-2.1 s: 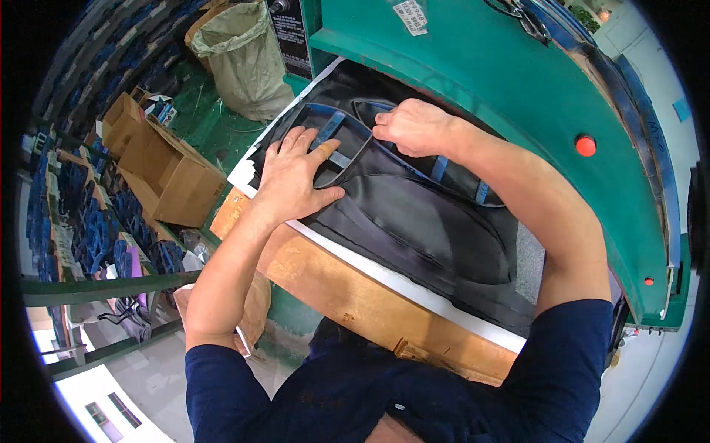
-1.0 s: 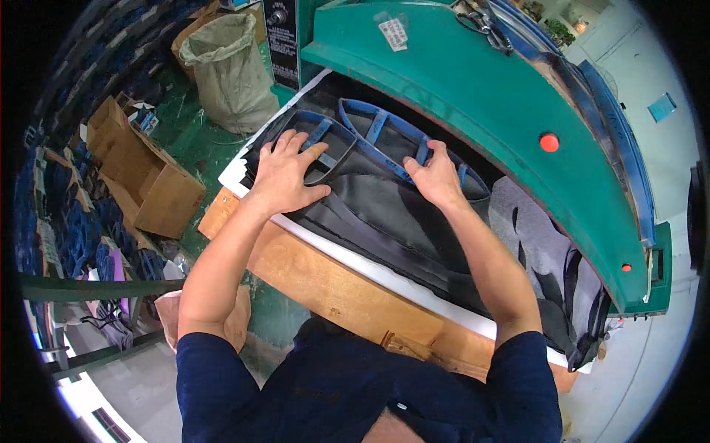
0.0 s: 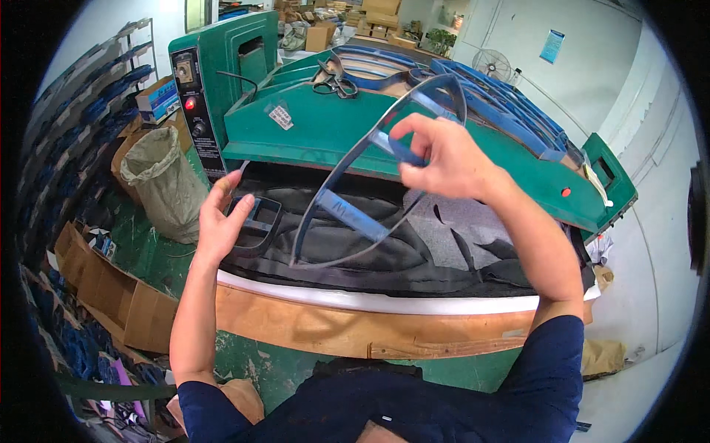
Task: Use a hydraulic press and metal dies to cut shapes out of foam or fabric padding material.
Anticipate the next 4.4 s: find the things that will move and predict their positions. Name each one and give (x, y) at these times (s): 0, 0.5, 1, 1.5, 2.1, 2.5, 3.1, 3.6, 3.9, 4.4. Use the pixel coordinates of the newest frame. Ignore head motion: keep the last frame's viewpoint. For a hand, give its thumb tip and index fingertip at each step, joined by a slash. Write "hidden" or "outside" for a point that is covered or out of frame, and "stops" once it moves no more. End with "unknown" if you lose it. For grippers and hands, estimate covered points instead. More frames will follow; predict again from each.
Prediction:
long oval blue cutting die: (375, 172) (410, 67) (394, 65) (397, 65) (383, 84) stops
wooden sliding tray with white cutting board: (383, 330) (383, 330) (383, 330) (383, 330) (383, 330) (366, 337) (409, 338) (422, 337) (434, 338) (437, 324)
layered black fabric sheets: (399, 246) (399, 246) (399, 246) (399, 246) (399, 246) (399, 246) (434, 262) (443, 259) (450, 271) (434, 260)
left hand: (254, 204)/(241, 176) (347, 236)/(346, 191) (268, 257)/(222, 221) (264, 256)/(234, 228) (263, 250)/(238, 233) (258, 254)/(222, 222) (387, 340)/(379, 332) (382, 344)/(380, 336) (380, 335)/(379, 329) (379, 306)/(374, 310)
right hand: (410, 167)/(400, 139) (424, 54)/(417, 35) (402, 55)/(395, 45) (399, 49)/(398, 44) (463, 196)/(451, 181) (511, 315)/(510, 308) (525, 329)/(523, 328) (525, 333)/(523, 331) (522, 328)/(520, 328) (513, 312)/(512, 314)

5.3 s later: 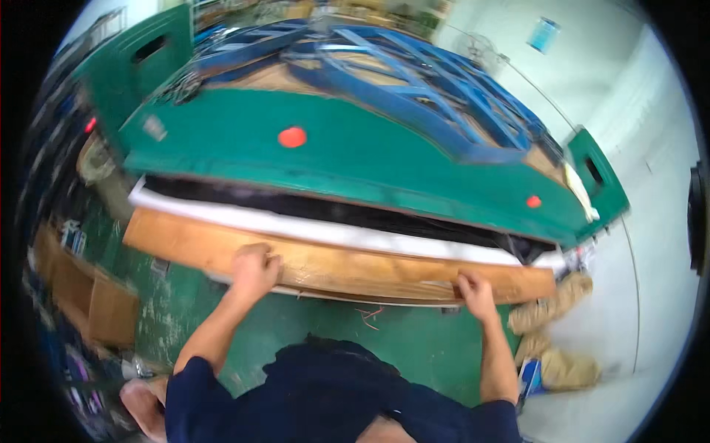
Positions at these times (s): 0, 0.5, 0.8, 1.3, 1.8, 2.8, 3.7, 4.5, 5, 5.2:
large blue cutting die with crossbars: (416, 89) (416, 89) (416, 89) (416, 89) (409, 97) (410, 82) (423, 57) stops
wooden sliding tray with white cutting board: (344, 268) (393, 256) (393, 256) (393, 256) (393, 256) (393, 256) (369, 257) (353, 261) (333, 294) (330, 323)
layered black fabric sheets: (344, 214) (380, 220) (380, 220) (380, 220) (380, 220) (380, 220) (378, 209) (357, 199) (329, 221) (329, 215)
left hand: (276, 259)/(270, 255) (308, 142)/(300, 146) (302, 143)/(294, 147) (388, 81)/(383, 75) (403, 78)/(392, 85) (381, 89)/(383, 78) (350, 271)/(340, 272) (346, 292)/(336, 292) (349, 325)/(340, 320) (293, 295)/(285, 275)
right hand: (462, 282)/(461, 279) (529, 200)/(525, 207) (525, 202)/(522, 208) (524, 117)/(525, 120) (473, 102)/(480, 98) (485, 89)/(491, 93) (410, 280)/(412, 277) (412, 310)/(414, 300) (416, 327)/(419, 316) (408, 313)/(408, 305)

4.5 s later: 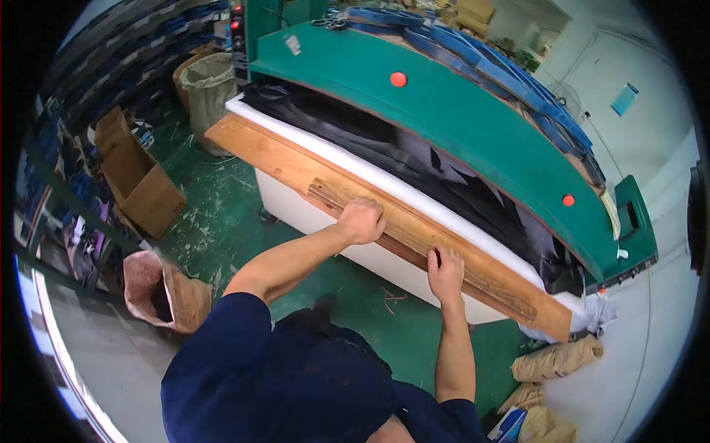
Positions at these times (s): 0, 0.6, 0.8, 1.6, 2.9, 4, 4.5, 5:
small rounded rectangular cutting die: hidden (274, 87) (274, 87) (267, 93) (270, 88) (426, 112) (581, 138) (584, 156)
wooden sliding tray with white cutting board: (394, 227) (364, 256) (350, 285) stops
layered black fabric sheets: (416, 166) (387, 177) stops
small cut black fabric pieces: hidden hidden hidden hidden (258, 109) (387, 138) (313, 117) (275, 100)
left hand: (383, 216)/(374, 215) (375, 237)/(369, 231) (342, 190)/(343, 173) (254, 121)/(263, 95) (252, 123)/(261, 93) (388, 138)/(388, 128) (308, 104)/(306, 88) (268, 94)/(267, 82)
right hand: (432, 253)/(437, 247) (430, 269)/(436, 261) (427, 250)/(430, 247) (268, 106)/(265, 100) (280, 104)/(287, 103) (428, 142)/(431, 133) (584, 152)/(586, 151) (596, 160)/(599, 159)

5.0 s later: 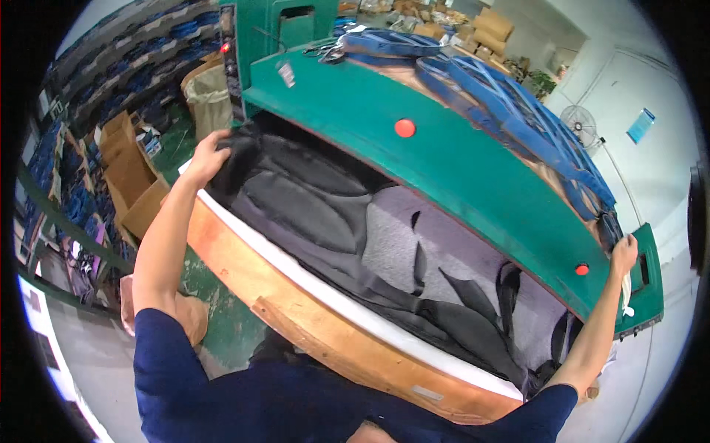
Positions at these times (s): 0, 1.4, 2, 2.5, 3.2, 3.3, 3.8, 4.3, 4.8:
long oval blue cutting die: (390, 43) (390, 43) hidden hidden (280, 46) (277, 82) (237, 199) (282, 172) (309, 166)
wooden sliding tray with white cutting board: (333, 338) (321, 326) (319, 358) (319, 364) (320, 348) (321, 346) (325, 349) (292, 361) (271, 356)
layered black fabric sheets: (366, 255) (377, 241) (361, 266) (361, 272) (360, 254) (368, 251) (366, 256) (355, 261) (354, 271)
left hand: (226, 152)/(227, 134) (294, 332)/(293, 319) (324, 178)/(334, 167) (399, 50)/(393, 44) (257, 79)/(258, 65) (224, 132)/(222, 122) (198, 222)/(198, 219) (245, 185)/(248, 179) (274, 171)/(278, 164)
right hand: (621, 237)/(624, 232) (381, 371)/(385, 372) (363, 390)/(368, 397) (366, 388)/(370, 398) (368, 382)/(370, 394) (365, 382)/(367, 389) (368, 380)/(376, 381) (354, 410)/(357, 412) (358, 412)/(359, 419)

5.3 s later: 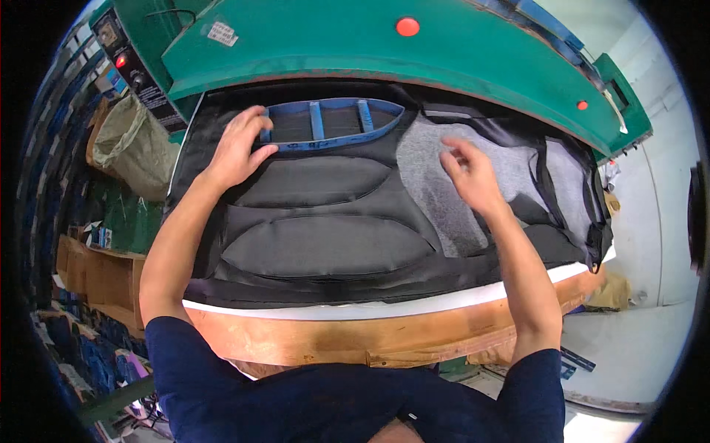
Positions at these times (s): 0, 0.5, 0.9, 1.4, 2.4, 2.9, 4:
long oval blue cutting die: (318, 123) (314, 130) (309, 133) (310, 135) (315, 124) stops
wooden sliding tray with white cutting board: (383, 340) (383, 340) (383, 340) (383, 340) (383, 340) (420, 318) (428, 320)
layered black fabric sheets: (388, 205) (388, 205) (388, 205) (388, 205) (388, 205) (388, 205) (392, 222)
left hand: (272, 151)/(267, 127) (264, 154)/(232, 112) (256, 155)/(230, 116) unknown
right hand: (445, 159)/(445, 146) (395, 122)/(398, 106) (398, 121)/(394, 113) (399, 121)/(395, 113) (469, 161)/(463, 152) (543, 301)/(540, 293) (527, 309)/(525, 308)

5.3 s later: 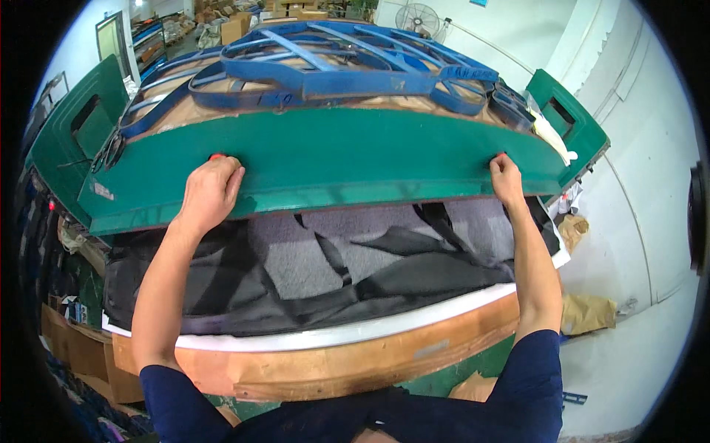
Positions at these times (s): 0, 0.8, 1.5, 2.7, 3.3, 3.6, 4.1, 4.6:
wooden sliding tray with white cutting board: (355, 368) (355, 368) (355, 368) (333, 319) (331, 338) (334, 367) (310, 398) (310, 398)
layered black fabric sheets: (333, 277) (333, 277) (333, 277) (292, 224) (295, 245) (286, 273) (279, 281) (279, 281)
left hand: (238, 174)/(233, 173) (229, 171)/(224, 172) (230, 172)/(224, 173) (313, 363)/(302, 361) (325, 397)/(313, 393) (330, 414)/(318, 407) (175, 274)/(169, 254) (150, 234)/(145, 210)
right hand: (490, 163)/(492, 164) (485, 162)/(485, 165) (484, 162)/(483, 166) (430, 332)/(435, 334) (441, 362)/(441, 360) (444, 374)/(442, 375) (379, 343)/(381, 336) (164, 233)/(170, 224)

